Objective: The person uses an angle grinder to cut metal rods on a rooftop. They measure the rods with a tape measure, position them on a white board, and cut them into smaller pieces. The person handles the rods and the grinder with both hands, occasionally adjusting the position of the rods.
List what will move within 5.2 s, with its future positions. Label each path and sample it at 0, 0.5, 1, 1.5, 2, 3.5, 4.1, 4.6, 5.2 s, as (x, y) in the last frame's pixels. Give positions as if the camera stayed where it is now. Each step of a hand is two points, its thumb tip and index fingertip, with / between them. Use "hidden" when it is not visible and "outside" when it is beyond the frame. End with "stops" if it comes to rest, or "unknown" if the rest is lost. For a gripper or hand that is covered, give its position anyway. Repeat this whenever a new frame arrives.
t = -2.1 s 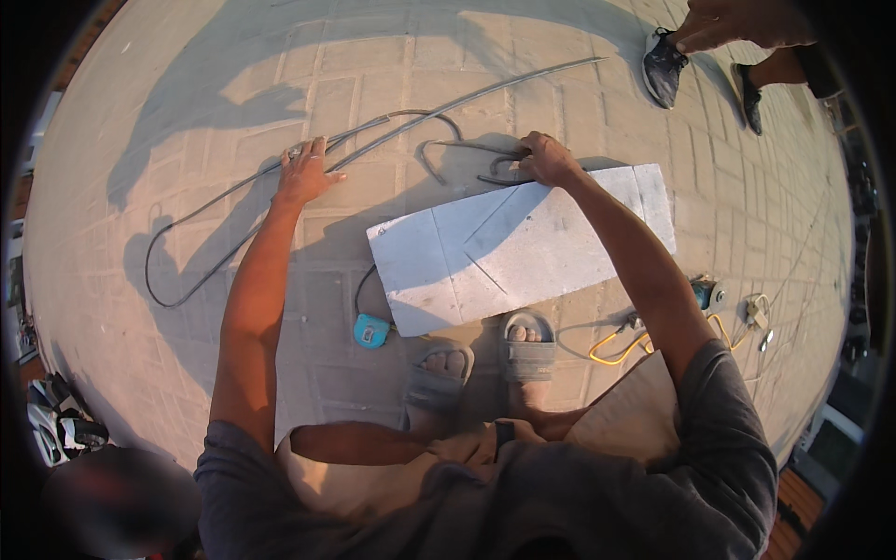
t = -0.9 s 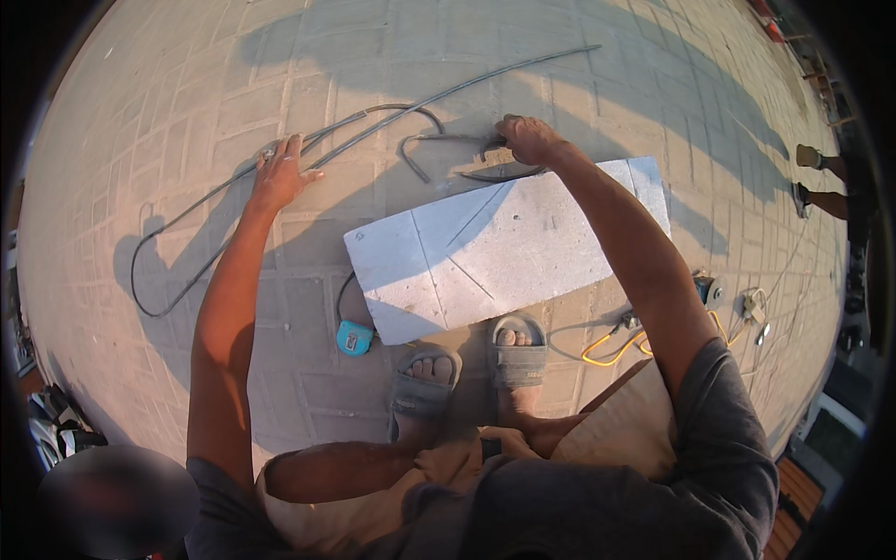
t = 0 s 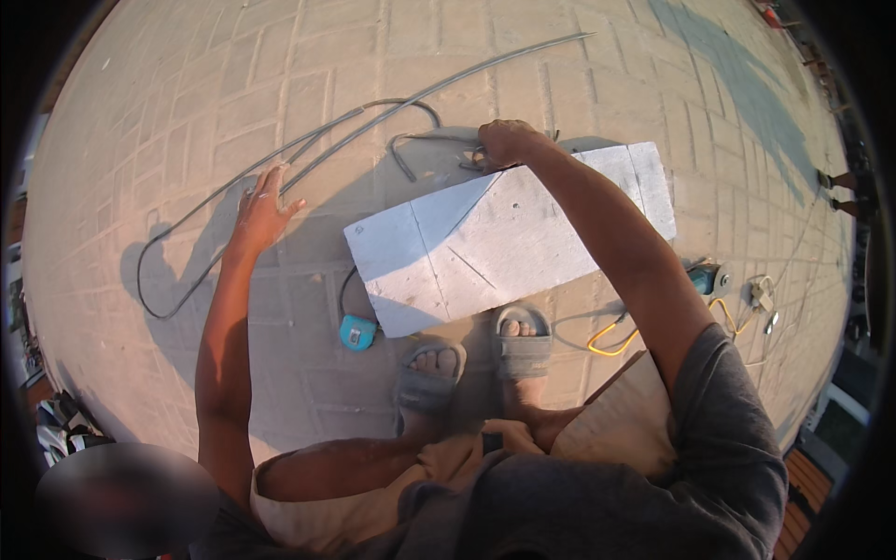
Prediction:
bunch of short bent metal rods: (465, 147) (466, 127) (464, 109) (561, 131) (515, 214) (540, 185) (506, 217) (611, 205) (602, 206)
blue and pink tape measure: (358, 332) (358, 332) (359, 336) (326, 367) (444, 292) (504, 226) (479, 225) (572, 195) (551, 190)
left hand: (301, 199)/(281, 163) (338, 319)/(310, 290) (363, 356)/(353, 316) (325, 358)/(341, 349) (457, 281)/(472, 267) (527, 198)/(527, 209) (498, 192)/(498, 203) (596, 177)/(589, 190) (573, 212)/(547, 176)
right hand: (493, 162)/(495, 151) (489, 137)/(486, 124) (476, 123)/(487, 112) (558, 133)/(547, 150) (508, 224)/(505, 216) (616, 209)/(612, 191) (528, 185)/(536, 165) (605, 242)/(623, 215) (625, 273)/(633, 251)

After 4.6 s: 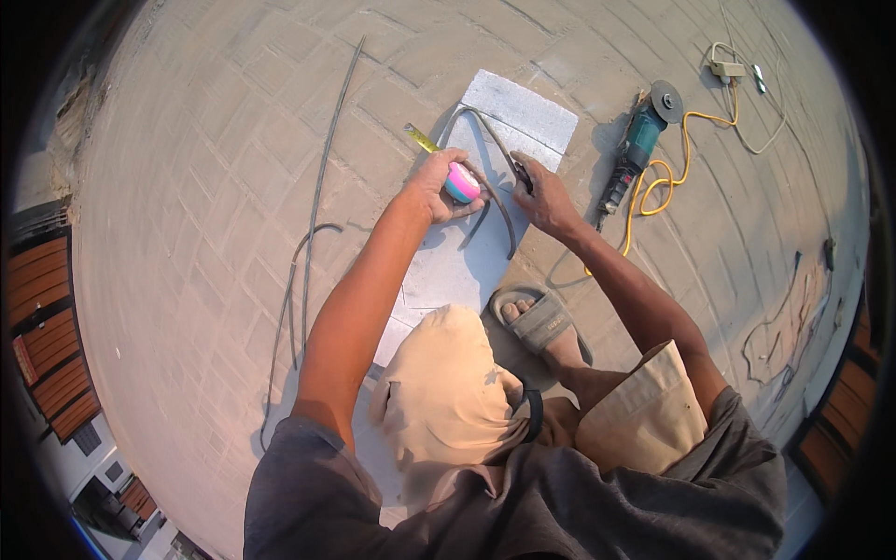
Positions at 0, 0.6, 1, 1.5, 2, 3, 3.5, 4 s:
blue and pink tape measure: (461, 183) (446, 194) (449, 203) (457, 211) stops
left hand: (462, 153)/(469, 165) (476, 193)/(434, 187) (478, 209)/(432, 185) (441, 275)/(432, 259) (544, 438)/(532, 418) (645, 509)/(574, 470) (722, 350)/(650, 335) (753, 95)/(730, 65)
right hand: (519, 191)/(514, 154) (554, 202)/(547, 175) (652, 244)/(651, 236) (602, 258)/(607, 262) (568, 347)/(573, 346) (729, 453)/(728, 439) (819, 259)/(815, 265) (741, 116)/(736, 112)

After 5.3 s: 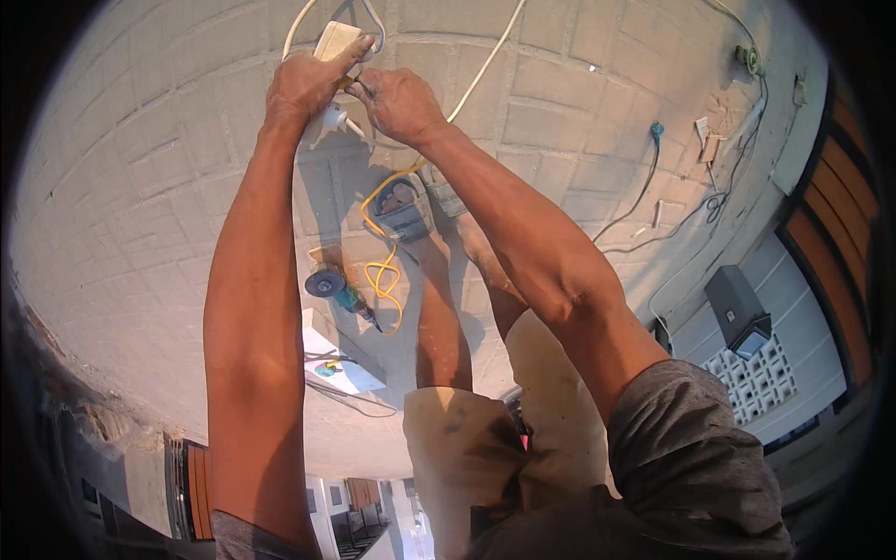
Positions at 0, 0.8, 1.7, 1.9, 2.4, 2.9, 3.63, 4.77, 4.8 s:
bunch of short bent metal rods: (328, 358) (328, 358) (328, 358) (328, 358) (328, 358) (328, 358) (308, 347) (323, 357) (321, 357)
teal angle grinder: (344, 295) (344, 295) (344, 295) (344, 295) (344, 295) (344, 295) (345, 295) (368, 418) (368, 418)
yellow power cord with plug: (375, 224) (417, 215) (444, 284) (441, 275) (406, 292) (402, 266) (405, 277) (415, 382) (413, 379)
beige power strip: (329, 59) (297, 51) (328, 107) stops
left hand: (376, 51)/(337, 79) (334, 33)/(307, 49) (507, 391)/(489, 365) (525, 377)/(513, 355) (423, 364)/(407, 355) (308, 342)/(316, 355) (327, 328)/(318, 336) (333, 346)/(331, 359) (333, 347)/(330, 360)
right hand: (356, 93)/(371, 93) (520, 132)/(524, 141) (460, 368)/(460, 379) (453, 374)/(449, 376) (401, 338)/(396, 334) (360, 244)/(371, 233) (350, 256)/(357, 246) (402, 404)/(399, 365) (402, 403)/(398, 364)

